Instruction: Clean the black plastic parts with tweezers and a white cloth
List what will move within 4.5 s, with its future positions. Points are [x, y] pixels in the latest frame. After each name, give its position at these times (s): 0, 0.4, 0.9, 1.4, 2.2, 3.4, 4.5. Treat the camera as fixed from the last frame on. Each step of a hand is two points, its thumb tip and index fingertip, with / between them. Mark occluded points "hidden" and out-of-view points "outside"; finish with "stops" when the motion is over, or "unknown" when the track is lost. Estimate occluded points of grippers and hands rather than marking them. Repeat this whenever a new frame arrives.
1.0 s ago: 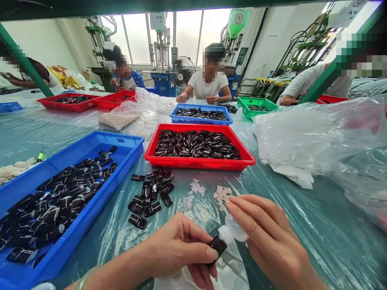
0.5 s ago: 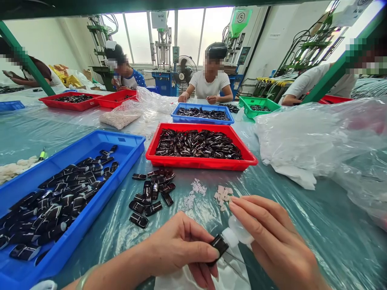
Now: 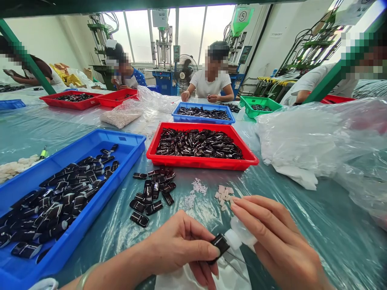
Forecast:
black plastic part: [220, 246] [220, 246] [221, 247] [222, 251] [206, 217] [207, 226] [214, 239]
small translucent plastic bottle: [241, 232] [242, 234] [242, 234] [240, 232] [264, 186] stops
left hand: [223, 251]/[222, 270] [225, 254]/[222, 271] [225, 255]/[222, 271] [228, 259]/[227, 276] [216, 229]/[217, 227] [215, 237]/[218, 229] [221, 253]/[227, 255]
right hand: [256, 221]/[231, 209] [254, 225]/[232, 211] [255, 227]/[232, 211] [254, 223]/[230, 210] [248, 186]/[253, 180] [239, 217]/[232, 224] [225, 236]/[218, 238]

